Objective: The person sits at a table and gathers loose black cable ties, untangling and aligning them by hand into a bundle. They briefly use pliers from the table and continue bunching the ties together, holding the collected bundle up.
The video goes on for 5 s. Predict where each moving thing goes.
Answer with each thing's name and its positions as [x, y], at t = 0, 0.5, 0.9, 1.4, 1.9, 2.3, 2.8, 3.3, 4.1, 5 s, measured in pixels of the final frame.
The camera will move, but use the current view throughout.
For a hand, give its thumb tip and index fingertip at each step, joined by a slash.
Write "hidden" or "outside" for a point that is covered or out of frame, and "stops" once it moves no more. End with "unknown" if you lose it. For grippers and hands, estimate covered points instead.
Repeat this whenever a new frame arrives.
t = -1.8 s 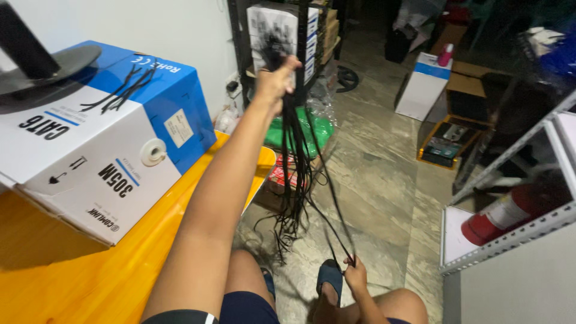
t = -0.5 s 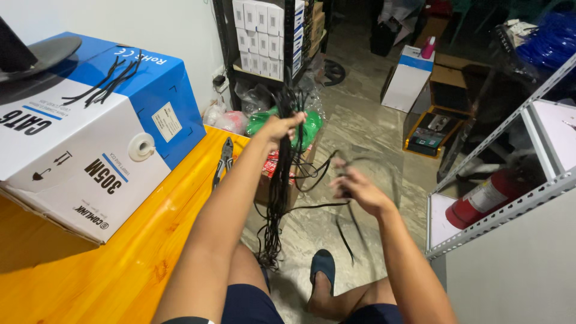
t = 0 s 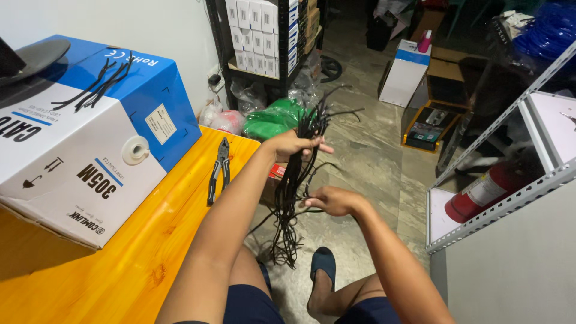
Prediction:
bundle of black cable ties: [292, 184] [289, 184] [288, 184] [290, 187] [298, 173] [285, 178] [262, 181] [264, 182] [272, 182] [280, 181]
left hand: [319, 138]/[321, 140] [314, 131]/[312, 137] [313, 136]/[315, 143] [314, 132]/[319, 142] [310, 111]/[310, 122] [298, 126]/[298, 133] [273, 125]/[273, 128] [278, 128]/[277, 133] [289, 127]/[285, 133] [294, 124]/[294, 133]
right hand: [308, 199]/[307, 202] [330, 163]/[328, 154] [323, 179]/[316, 168] [323, 188]/[302, 172] [311, 211]/[303, 204] [327, 108]/[321, 107] [277, 125]/[280, 117] [278, 121]/[279, 123] [292, 119]/[286, 122] [300, 123]/[291, 119]

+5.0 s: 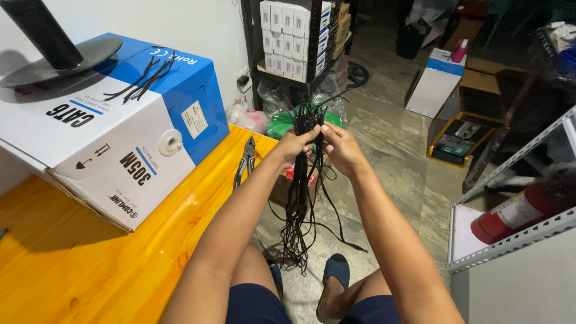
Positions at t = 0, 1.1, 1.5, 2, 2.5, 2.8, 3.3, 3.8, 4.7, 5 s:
bundle of black cable ties: [301, 183] [292, 148] [293, 141] [313, 175] [317, 191] [317, 190] [318, 188] [321, 186] [311, 185] [318, 183]
left hand: [318, 127]/[318, 136] [288, 63]/[293, 71] [291, 58]/[296, 64] [329, 110]/[334, 117] [338, 134]/[336, 140] [337, 134]/[341, 141] [335, 132]/[340, 140] [335, 131]/[340, 131] [287, 113]/[299, 117] [330, 122]/[333, 122]
right hand: [325, 127]/[316, 122] [343, 207]/[344, 207] [380, 265]/[388, 268] [360, 134]/[346, 135] [342, 121]/[338, 129] [364, 107]/[357, 114] [349, 112]/[349, 120] [355, 117]/[358, 125] [370, 124]/[370, 127] [343, 139]/[344, 140]

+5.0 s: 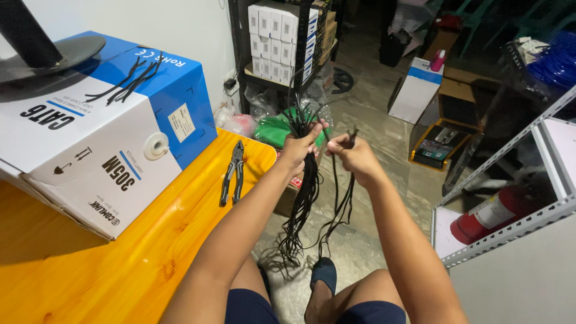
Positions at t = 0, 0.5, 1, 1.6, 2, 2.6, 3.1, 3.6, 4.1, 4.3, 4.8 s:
bundle of black cable ties: [307, 187] [307, 187] [308, 189] [309, 193] [305, 192] [312, 193] [280, 191] [297, 187] [312, 185] stops
left hand: [318, 126]/[322, 127] [324, 132]/[326, 130] [328, 137]/[331, 139] [330, 139]/[332, 145] [317, 131]/[331, 138] [325, 136]/[335, 146] [278, 123]/[289, 134] [316, 126]/[323, 129] [335, 131]/[337, 128] [340, 133]/[341, 134] [339, 133]/[336, 142]
right hand: [331, 143]/[332, 144] [333, 129]/[329, 124] [328, 135]/[323, 149] [332, 141]/[327, 158] [373, 123]/[359, 135] [351, 126]/[351, 132] [456, 108]/[443, 122] [382, 124]/[378, 125] [346, 126]/[331, 129] [344, 124]/[333, 122] [344, 123]/[339, 111]

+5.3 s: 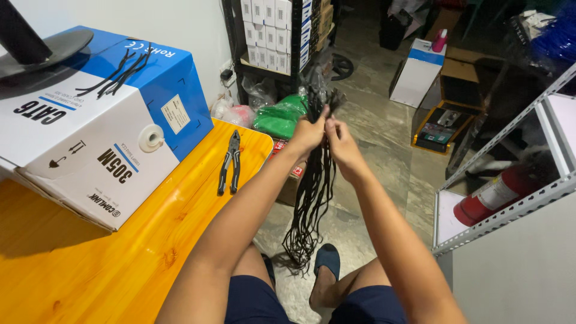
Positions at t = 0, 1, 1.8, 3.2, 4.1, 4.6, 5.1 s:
bundle of black cable ties: [314, 176] [286, 109] [308, 172] [306, 185] [300, 175] [311, 177] [314, 177]
left hand: [329, 111]/[332, 123] outside/[289, 11] [319, 114]/[322, 126] [322, 130]/[334, 135] [321, 123]/[324, 123] [333, 130]/[328, 131] [331, 131]/[328, 135]
right hand: [329, 122]/[325, 126] [325, 278]/[330, 289] [333, 134]/[329, 130] [345, 107]/[337, 117] [334, 113]/[335, 115] [341, 105]/[327, 116] [338, 101]/[337, 105]

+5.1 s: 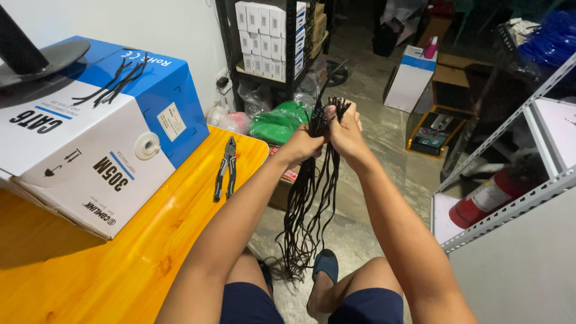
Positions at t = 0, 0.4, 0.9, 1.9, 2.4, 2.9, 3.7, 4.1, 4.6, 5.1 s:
bundle of black cable ties: [311, 182] [304, 178] [301, 165] [301, 132] [312, 161] [318, 187] [312, 184] stops
left hand: [327, 137]/[323, 140] [319, 116]/[321, 123] [314, 97]/[317, 105] [299, 29]/[307, 42] [331, 113]/[332, 124] [336, 132]/[332, 144] [324, 146]/[325, 151] [324, 137]/[325, 131] [325, 133]/[326, 131] [314, 123]/[319, 129]
right hand: [332, 107]/[332, 111] [321, 121]/[319, 119] [306, 144]/[308, 141] [331, 291]/[337, 302] [352, 116]/[332, 117] [342, 116]/[330, 124] [312, 133]/[316, 137] [316, 128]/[318, 132] [323, 124]/[326, 124] [328, 119]/[330, 122]

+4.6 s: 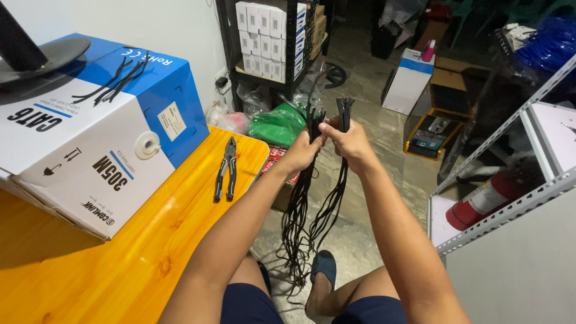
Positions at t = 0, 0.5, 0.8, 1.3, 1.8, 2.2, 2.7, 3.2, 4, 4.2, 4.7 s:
left hand: [325, 134]/[325, 133] [314, 124]/[319, 130] [303, 120]/[306, 130] [313, 123]/[321, 143] [299, 117]/[307, 130] [292, 116]/[309, 124] [287, 115]/[305, 123] [291, 116]/[306, 123] [301, 123]/[317, 130] [305, 123]/[317, 130] [299, 122]/[306, 131]
right hand: [323, 125]/[326, 125] [328, 121]/[330, 123] [324, 121]/[330, 127] [316, 124]/[323, 128] [306, 148]/[310, 139] [306, 144]/[310, 140] [307, 142]/[311, 139] [306, 141]/[310, 135] [311, 141]/[312, 138] [309, 142]/[311, 138] [319, 133]/[324, 133]

